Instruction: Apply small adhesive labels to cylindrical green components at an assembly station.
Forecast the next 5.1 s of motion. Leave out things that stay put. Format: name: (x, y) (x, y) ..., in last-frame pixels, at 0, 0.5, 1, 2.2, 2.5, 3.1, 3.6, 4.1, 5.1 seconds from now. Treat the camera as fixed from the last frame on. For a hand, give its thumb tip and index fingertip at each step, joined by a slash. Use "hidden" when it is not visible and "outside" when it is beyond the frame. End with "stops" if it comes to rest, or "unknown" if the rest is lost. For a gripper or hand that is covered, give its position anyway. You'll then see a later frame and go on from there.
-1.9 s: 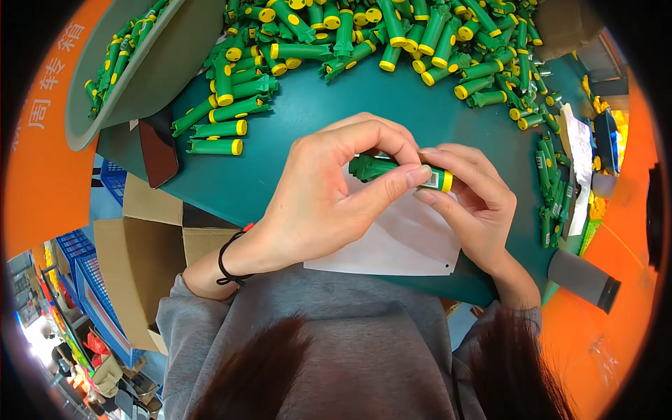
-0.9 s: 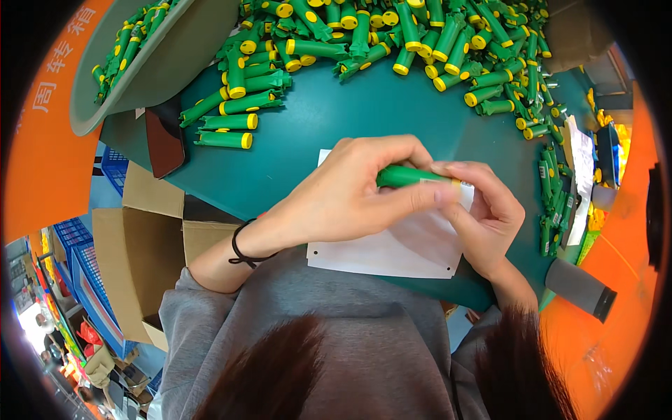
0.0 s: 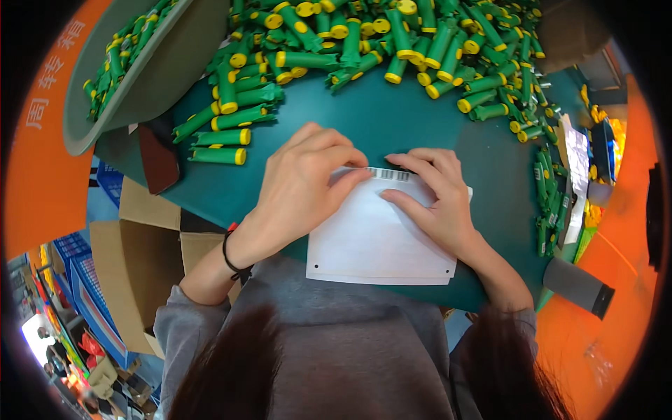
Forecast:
green tube with yellow cap: (489, 111) (494, 112) (423, 173) (414, 182) (413, 185) (151, 36) hidden hidden hidden
green tube with yellow cap: hidden hidden (476, 107) (476, 107) (476, 107) (476, 107) (476, 107) (474, 108) (429, 187)
small barcode sticker: (370, 172) (380, 162) (443, 181) (436, 184) (368, 127) (157, 26) hidden hidden hidden
small barcode sticker: (387, 174) (387, 174) (387, 174) (387, 174) (387, 174) (387, 174) (388, 174) (411, 165) (449, 188)
left hand: (362, 173)/(357, 164) (364, 166)/(356, 155) (416, 184)/(413, 168) (419, 185)/(414, 174) (423, 185)/(413, 167) (177, 35)/(192, 36) (378, 179)/(375, 172) (394, 168)/(388, 158) (429, 190)/(427, 180)
right hand: (392, 195)/(394, 160) (510, 118)/(510, 99) (443, 191)/(450, 152) (436, 201)/(443, 165) (436, 204)/(442, 170) (424, 193)/(432, 148) (399, 201)/(404, 157) (464, 121)/(469, 99) (439, 203)/(447, 161)

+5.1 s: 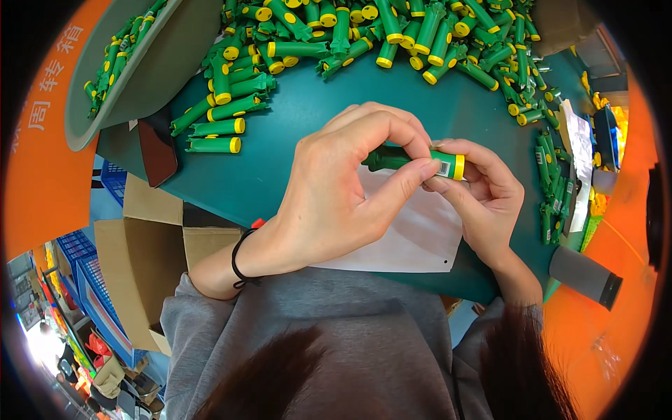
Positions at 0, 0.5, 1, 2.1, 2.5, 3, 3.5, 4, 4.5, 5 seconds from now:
green tube with yellow cap: (478, 75) (478, 75) (478, 75) (432, 151) (429, 166) (427, 169) (418, 181) hidden hidden hidden
small barcode sticker: (399, 159) (399, 159) (399, 159) (454, 164) (453, 176) (451, 177) hidden hidden hidden hidden
left hand: (420, 170)/(416, 159) (421, 149)/(421, 157) (222, 45)/(218, 24) (426, 164)/(424, 150) (431, 176)/(429, 163) (428, 177)/(425, 164) (437, 167)/(432, 180) (396, 144)/(395, 120) (415, 172)/(412, 159) (417, 166)/(413, 161)
right hand: (434, 185)/(439, 141) (429, 193)/(433, 151) (422, 187)/(424, 156) (456, 171)/(460, 132) (450, 192)/(459, 150) (448, 195)/(457, 156) (440, 211)/(449, 166) (441, 190)/(451, 162) stops

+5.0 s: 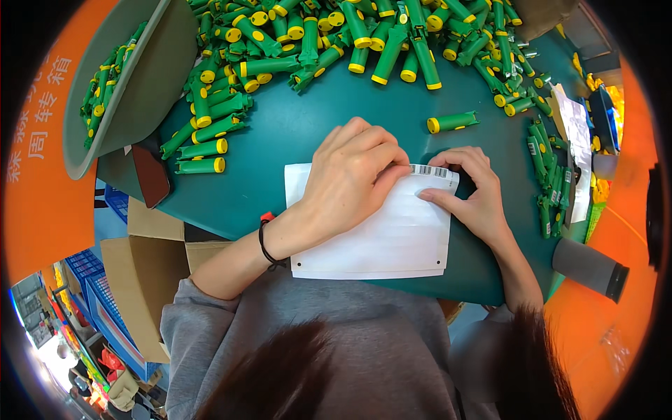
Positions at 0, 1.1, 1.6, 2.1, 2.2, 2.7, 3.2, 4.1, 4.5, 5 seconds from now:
green tube with yellow cap: (453, 122) (404, 165) (398, 177) (400, 176) (399, 176) (329, 88) hidden hidden hidden hidden
small barcode sticker: (412, 168) hidden (431, 182) (431, 178) (429, 179) hidden hidden hidden hidden hidden
left hand: (400, 169)/(395, 165) (399, 176)/(394, 138) (409, 182)/(406, 171) (409, 177)/(406, 166) (411, 176)/(406, 164) (291, 111)/(308, 113) (409, 170)/(410, 155) (404, 178)/(405, 168) (403, 180)/(409, 172) (406, 175)/(409, 166)
right hand: (428, 195)/(437, 165) (430, 190)/(440, 150) (428, 198)/(434, 157) (428, 198)/(435, 160) (427, 199)/(432, 161) (437, 189)/(442, 141) (441, 188)/(442, 168) (436, 190)/(437, 176) (435, 190)/(437, 178) (442, 173)/(442, 159)

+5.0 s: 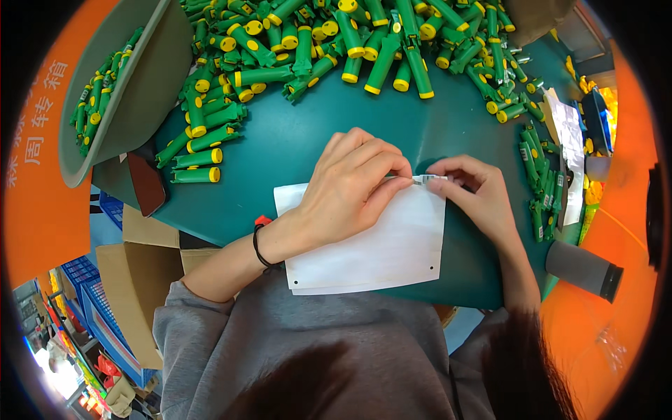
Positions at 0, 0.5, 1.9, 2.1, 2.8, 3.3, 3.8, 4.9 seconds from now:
green tube with yellow cap: (419, 73) (433, 105) (225, 45) hidden hidden hidden hidden hidden
green tube with yellow cap: hidden hidden (443, 79) (443, 79) (443, 79) (441, 72) (417, 161) (391, 203)
small barcode sticker: (417, 180) (405, 143) hidden hidden hidden hidden hidden hidden
small barcode sticker: (430, 178) (430, 178) (430, 178) (430, 178) (424, 181) (419, 150) (401, 113) (413, 206)
left hand: (398, 183)/(400, 174) (389, 147)/(384, 136) (201, 80)/(224, 78) (139, 53)/(128, 37) (407, 186)/(410, 176) (405, 153)/(401, 146) (400, 177)/(381, 103) (395, 201)/(391, 191)
right hand: (434, 179)/(434, 165) (453, 124)/(455, 100) (437, 195)/(442, 153) (439, 194)/(439, 171) (433, 187)/(434, 180) (440, 77)/(453, 70) (435, 187)/(435, 145) (417, 218)/(422, 181)

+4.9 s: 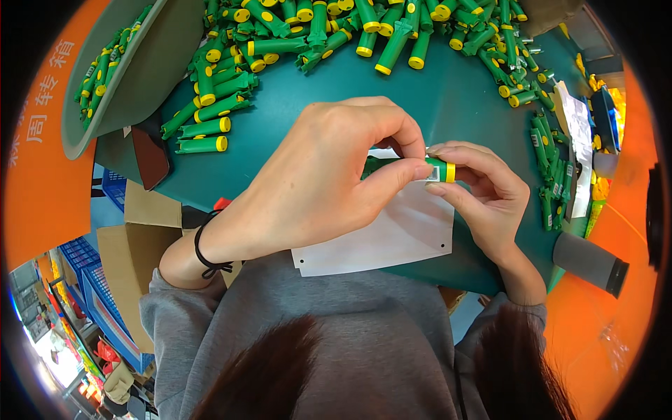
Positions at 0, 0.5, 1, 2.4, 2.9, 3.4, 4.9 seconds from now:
white barcode label sheet: (372, 215) (372, 215) (372, 215) (378, 207) (369, 199) (379, 209) (370, 199)
left hand: (411, 170)/(408, 159) (406, 171)/(400, 159) (424, 161)/(412, 177) (197, 145)/(193, 134) (304, 175)/(280, 128) (312, 189)/(313, 165) (312, 156)/(313, 122)
right hand: (431, 193)/(438, 153) (429, 194)/(433, 153) (435, 194)/(442, 150) (461, 167)/(461, 148) (456, 180)/(458, 148) (447, 182)/(446, 155) (364, 160)/(356, 131)

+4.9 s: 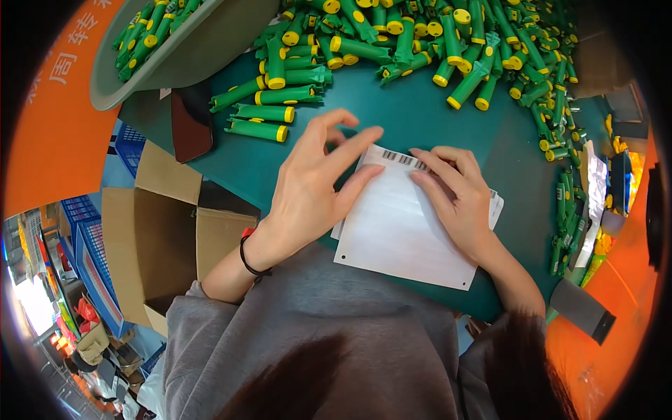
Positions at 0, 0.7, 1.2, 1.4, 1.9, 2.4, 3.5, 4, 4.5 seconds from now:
left hand: (371, 169)/(383, 137) (371, 162)/(391, 141) (371, 158)/(390, 137) (363, 170)/(391, 148) (360, 171)/(382, 145) (361, 171)/(383, 145) (360, 174)/(385, 147) (351, 171)/(386, 149) (350, 170)/(383, 147)
right hand: (415, 182)/(415, 154) (416, 171)/(413, 150) (415, 171)/(412, 149) (418, 171)/(415, 149) (414, 174)/(411, 149) (435, 178)/(438, 157) (456, 185)/(460, 166) (469, 197)/(474, 178) (473, 196)/(480, 179)

